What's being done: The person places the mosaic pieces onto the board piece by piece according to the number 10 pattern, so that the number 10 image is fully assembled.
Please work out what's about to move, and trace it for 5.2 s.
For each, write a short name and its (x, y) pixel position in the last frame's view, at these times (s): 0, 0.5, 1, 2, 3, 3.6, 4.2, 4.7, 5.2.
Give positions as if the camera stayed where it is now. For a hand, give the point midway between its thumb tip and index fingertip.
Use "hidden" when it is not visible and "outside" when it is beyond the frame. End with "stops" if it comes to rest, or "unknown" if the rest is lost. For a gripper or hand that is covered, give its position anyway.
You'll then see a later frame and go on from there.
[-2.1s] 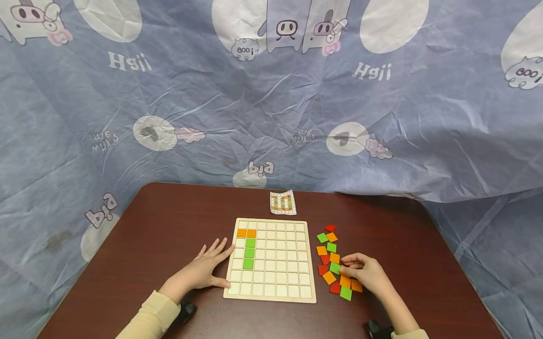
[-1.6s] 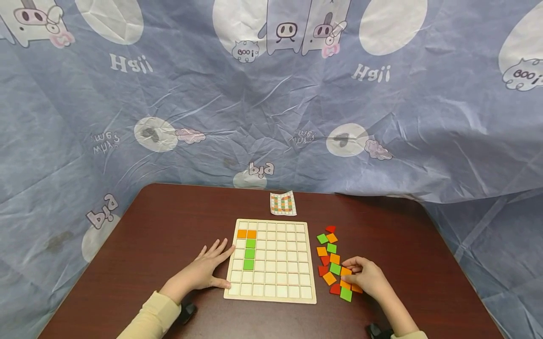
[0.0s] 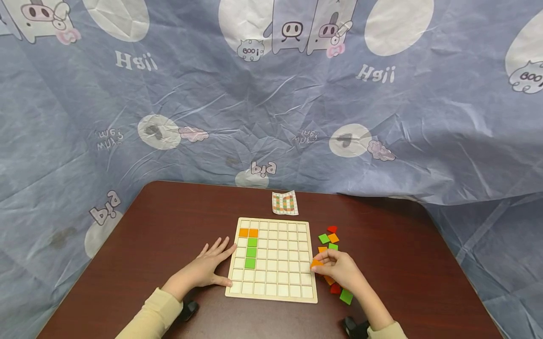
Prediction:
orange square tile: (316, 265) (280, 268) (255, 273) (248, 274) stops
right hand: (319, 266) (285, 268) (260, 270) (256, 276) (297, 257) (332, 252) (342, 258) stops

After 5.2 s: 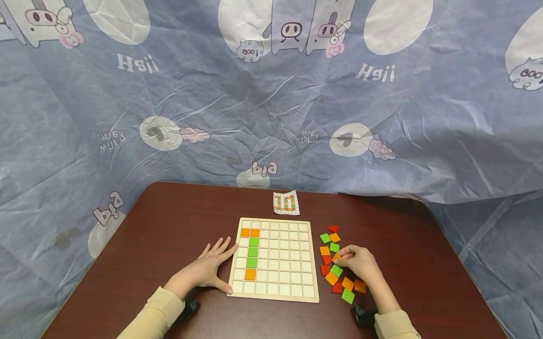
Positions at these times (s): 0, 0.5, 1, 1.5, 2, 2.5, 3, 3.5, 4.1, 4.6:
orange square tile: (338, 257) (326, 249) (292, 253) (259, 260) (241, 268) (238, 272) stops
right hand: (344, 260) (332, 253) (297, 253) (265, 259) (247, 267) (244, 272) (246, 273) (258, 259) (305, 240) (336, 244)

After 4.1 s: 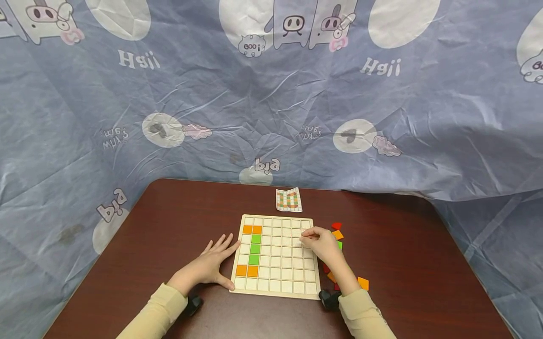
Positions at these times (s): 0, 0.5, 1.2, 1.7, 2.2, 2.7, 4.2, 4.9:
green square tile: (340, 245) (339, 246) (337, 247) (337, 244) (305, 249) (275, 262) (264, 272) (264, 272)
right hand: (307, 238) (339, 241) (342, 247) (342, 247) (311, 249) (281, 261) (273, 265) (316, 230)

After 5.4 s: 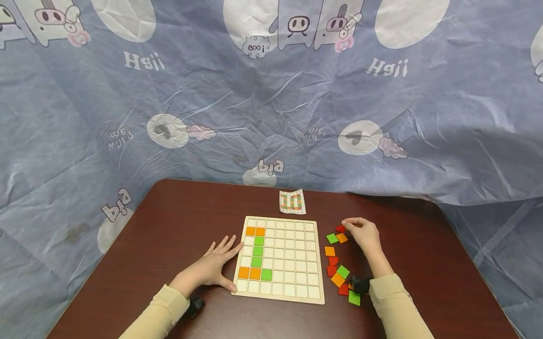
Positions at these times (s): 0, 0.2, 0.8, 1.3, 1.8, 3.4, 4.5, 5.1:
red quarter-circle tile: (340, 229) (339, 229) (341, 229) (340, 229) (315, 225) (279, 233) stops
right hand: (350, 222) (348, 225) (345, 229) (344, 231) (321, 224) (284, 233) (339, 229) (348, 241)

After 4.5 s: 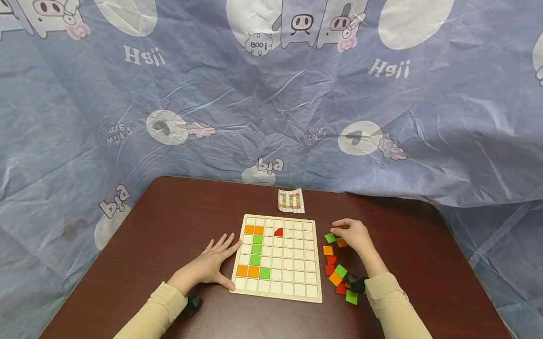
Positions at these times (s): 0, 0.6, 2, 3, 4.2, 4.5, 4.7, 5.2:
orange square tile: (342, 242) (342, 241) (307, 239) (277, 241) stops
right hand: (338, 228) (346, 240) (313, 236) (284, 240) (301, 232) (324, 228) (333, 230) (336, 237)

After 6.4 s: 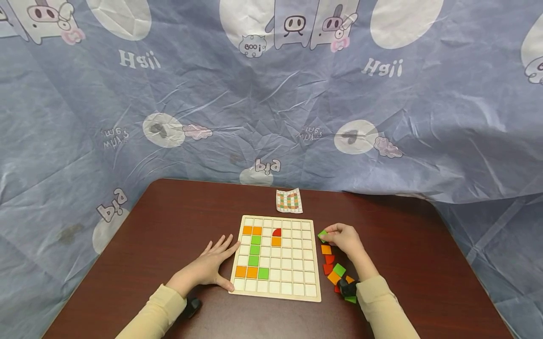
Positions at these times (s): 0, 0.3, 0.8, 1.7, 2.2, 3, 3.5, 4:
green square tile: (323, 234) (312, 235) (281, 247) (276, 251) stops
right hand: (328, 236) (317, 234) (289, 244) (282, 250) (292, 243) (331, 246) (331, 250) (332, 251)

